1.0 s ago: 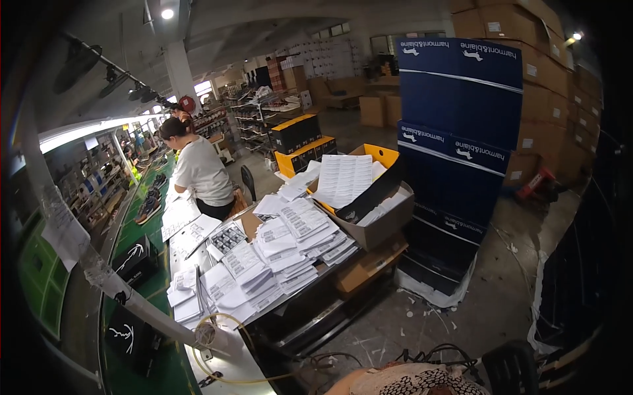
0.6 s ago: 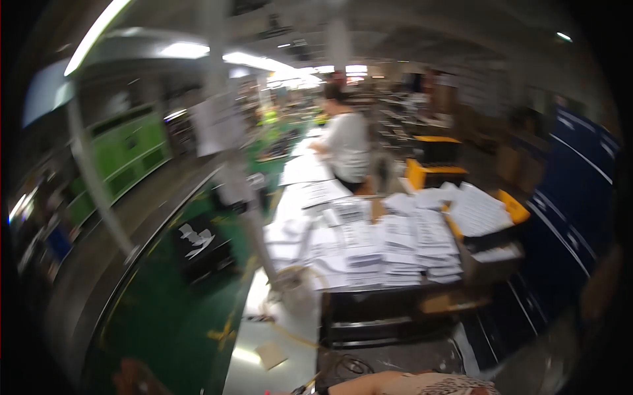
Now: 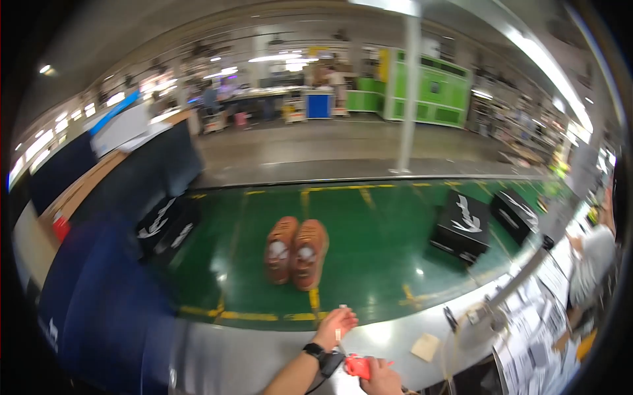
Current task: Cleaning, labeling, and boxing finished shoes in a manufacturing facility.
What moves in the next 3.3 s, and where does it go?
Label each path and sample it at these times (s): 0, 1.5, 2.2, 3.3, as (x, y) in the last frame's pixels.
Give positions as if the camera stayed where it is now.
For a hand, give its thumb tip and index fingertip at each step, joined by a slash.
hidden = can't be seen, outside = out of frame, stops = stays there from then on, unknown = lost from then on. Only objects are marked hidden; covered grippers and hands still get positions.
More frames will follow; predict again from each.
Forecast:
red air blow gun: (358, 367) (372, 360) hidden hidden
left hand: (342, 310)/(348, 311) (349, 284)/(347, 276) (370, 305)/(366, 287) (372, 341)/(374, 314)
right hand: (364, 377)/(368, 360) (345, 373)/(350, 361) stops

